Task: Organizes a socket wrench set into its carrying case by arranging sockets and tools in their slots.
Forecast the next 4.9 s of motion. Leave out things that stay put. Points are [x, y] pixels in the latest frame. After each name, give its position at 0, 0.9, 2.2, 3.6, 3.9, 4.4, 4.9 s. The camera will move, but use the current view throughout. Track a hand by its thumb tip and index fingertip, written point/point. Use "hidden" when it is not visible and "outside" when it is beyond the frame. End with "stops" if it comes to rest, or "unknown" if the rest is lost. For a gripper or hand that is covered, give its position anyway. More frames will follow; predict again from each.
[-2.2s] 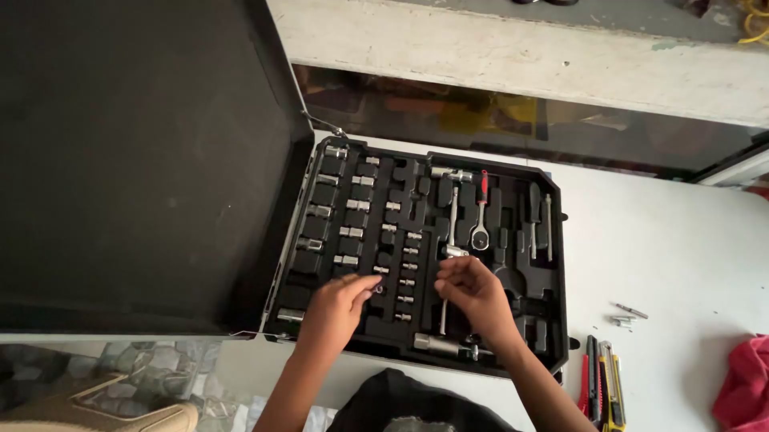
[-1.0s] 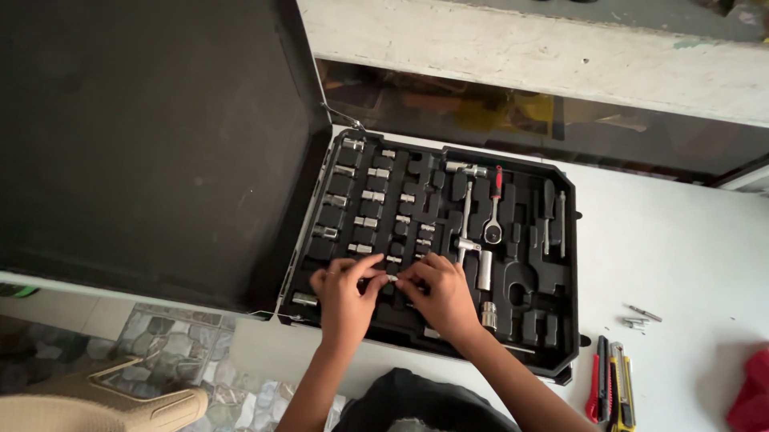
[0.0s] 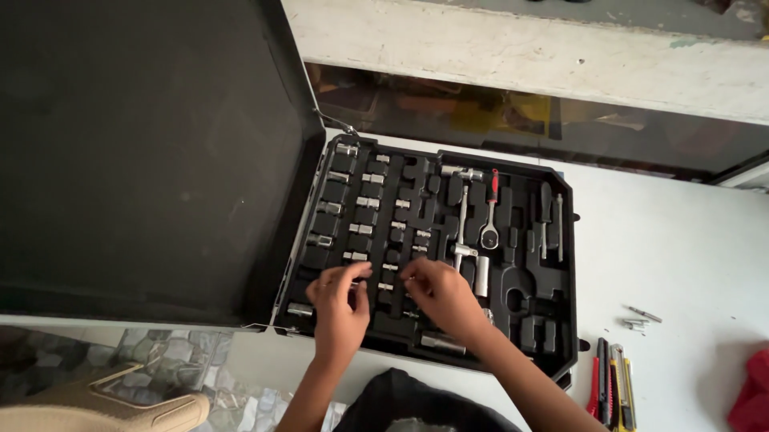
left hand: [363, 286]/[367, 264] [405, 274]/[393, 239] [351, 247]/[349, 226] [364, 263]/[382, 244] [353, 256]/[370, 240] [370, 252]/[376, 233] [374, 250]/[400, 224]
right hand: [407, 286]/[405, 279] [410, 300]/[412, 263] [559, 253]/[558, 236] [420, 263]/[398, 246] [439, 245]/[420, 233] [511, 265]/[504, 257] [566, 284]/[559, 273]

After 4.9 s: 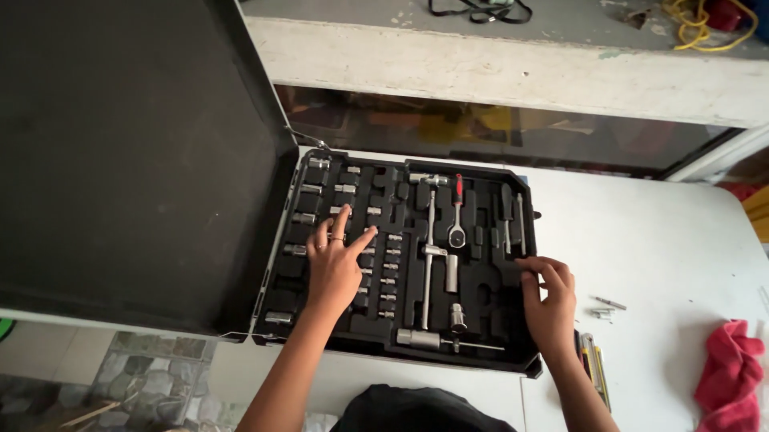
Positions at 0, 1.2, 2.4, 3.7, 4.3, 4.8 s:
large chrome socket: [458, 317] [458, 317] [458, 317] [460, 323] [481, 290] [410, 304]
left hand: [348, 257]/[371, 230] [435, 282]/[427, 243] [408, 274]/[428, 249] [404, 268]/[427, 246] [416, 298]/[420, 274] [408, 315]/[401, 298]
right hand: [528, 274]/[521, 263] [514, 294]/[505, 282] [454, 273]/[447, 251] [458, 346]/[458, 311] [496, 296]/[475, 272] [430, 300]/[411, 293]

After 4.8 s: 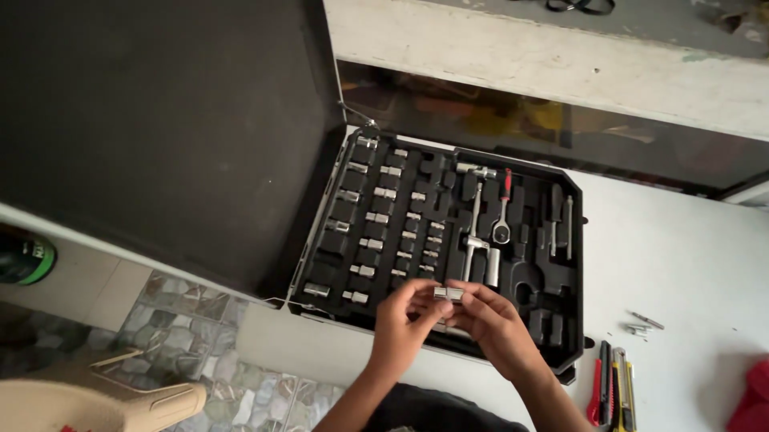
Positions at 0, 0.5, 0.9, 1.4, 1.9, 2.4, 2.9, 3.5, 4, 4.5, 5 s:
large chrome socket: [448, 294] [341, 253] [327, 257] [328, 255] [328, 256] [329, 260] [331, 256] [330, 258] [328, 258] [349, 229] [455, 217]
left hand: [449, 303]/[443, 286] [341, 259]/[332, 238] [307, 258]/[309, 249] [320, 253]/[314, 252] [320, 257]/[313, 251] [317, 256]/[313, 254] [324, 257]/[317, 251] [317, 252]/[310, 240] [323, 259]/[313, 251] [329, 297]/[307, 275] [325, 296]/[308, 284]
right hand: [471, 292]/[450, 283] [348, 269]/[348, 247] [333, 273]/[325, 251] [337, 265]/[327, 258] [342, 262]/[338, 266] [339, 275]/[324, 255] [350, 268]/[336, 245] [335, 269]/[336, 255] [333, 268]/[332, 259] [359, 242]/[358, 224] [470, 221]/[458, 219]

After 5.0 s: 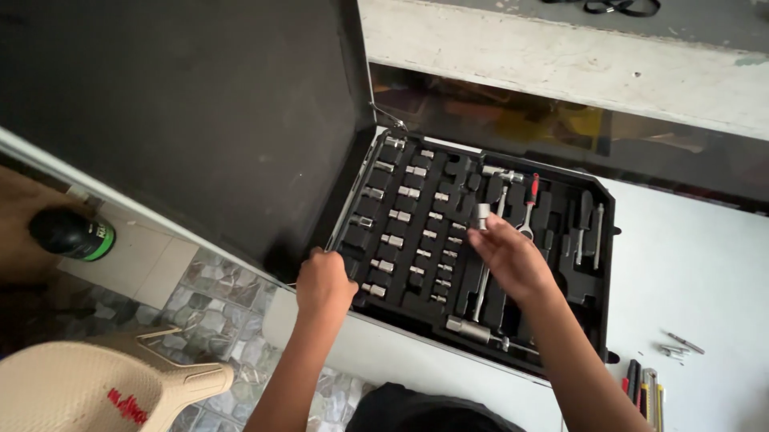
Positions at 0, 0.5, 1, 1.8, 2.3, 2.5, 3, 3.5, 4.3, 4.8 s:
large chrome socket: [481, 216] [507, 222] [513, 225] [410, 250] [335, 272] [332, 269] [346, 268] [499, 219] [516, 232] [522, 230]
large chrome socket: hidden hidden hidden [332, 226] [334, 216] [332, 217] [324, 247] hidden hidden hidden
left hand: [350, 285]/[333, 272] [346, 284]/[334, 276] [321, 267]/[322, 265] [324, 225]/[322, 218] [323, 215]/[321, 208] [321, 216]/[319, 209] [321, 241]/[321, 243] [349, 282]/[346, 275] [353, 295]/[336, 266] [359, 302]/[337, 274]
right hand: [496, 220]/[484, 218] [519, 227]/[501, 222] [525, 227]/[503, 218] [418, 259]/[415, 246] [343, 280]/[333, 268] [340, 278]/[331, 269] [353, 280]/[347, 266] [511, 224]/[502, 217] [531, 236]/[513, 223] [535, 235]/[519, 225]

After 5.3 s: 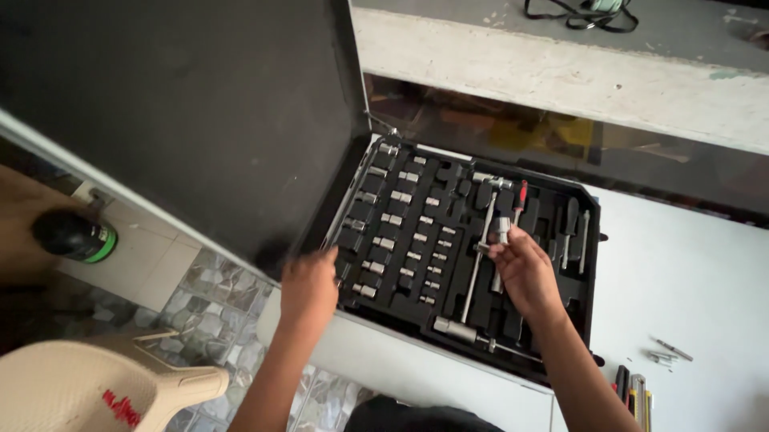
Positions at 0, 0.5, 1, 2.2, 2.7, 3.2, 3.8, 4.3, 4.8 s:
large chrome socket: [502, 229] [359, 243] [338, 243] [349, 247] stops
left hand: [331, 274]/[336, 255] [325, 232]/[334, 217] [331, 239]/[337, 228] [337, 235]/[331, 219] [336, 239]/[335, 222] [336, 239]/[337, 222] [334, 239]/[338, 222] stops
right hand: [518, 232]/[502, 225] [364, 254]/[362, 237] [345, 253]/[341, 242] [358, 258]/[360, 240] [355, 261]/[350, 247] [355, 257]/[348, 244] [358, 259]/[354, 246] stops

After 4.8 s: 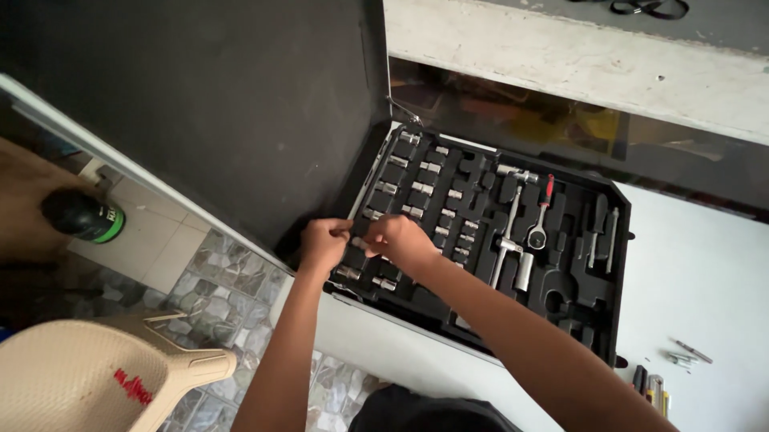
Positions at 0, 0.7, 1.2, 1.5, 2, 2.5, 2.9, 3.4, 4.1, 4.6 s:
left hand: [345, 232]/[350, 221] [353, 241]/[350, 228] [338, 233]/[341, 218] [362, 236]/[377, 215] [368, 190]/[360, 176] [390, 195]/[385, 179] [406, 185]/[395, 155] [435, 189]/[408, 144] [391, 250]/[376, 214] [419, 190]/[404, 155]
right hand: [368, 253]/[368, 243] [389, 265]/[365, 246] [440, 248]/[412, 223] [569, 269]/[575, 245] [603, 295]/[613, 273] [602, 297]/[615, 275] [606, 296]/[617, 274] [609, 302]/[622, 279] stops

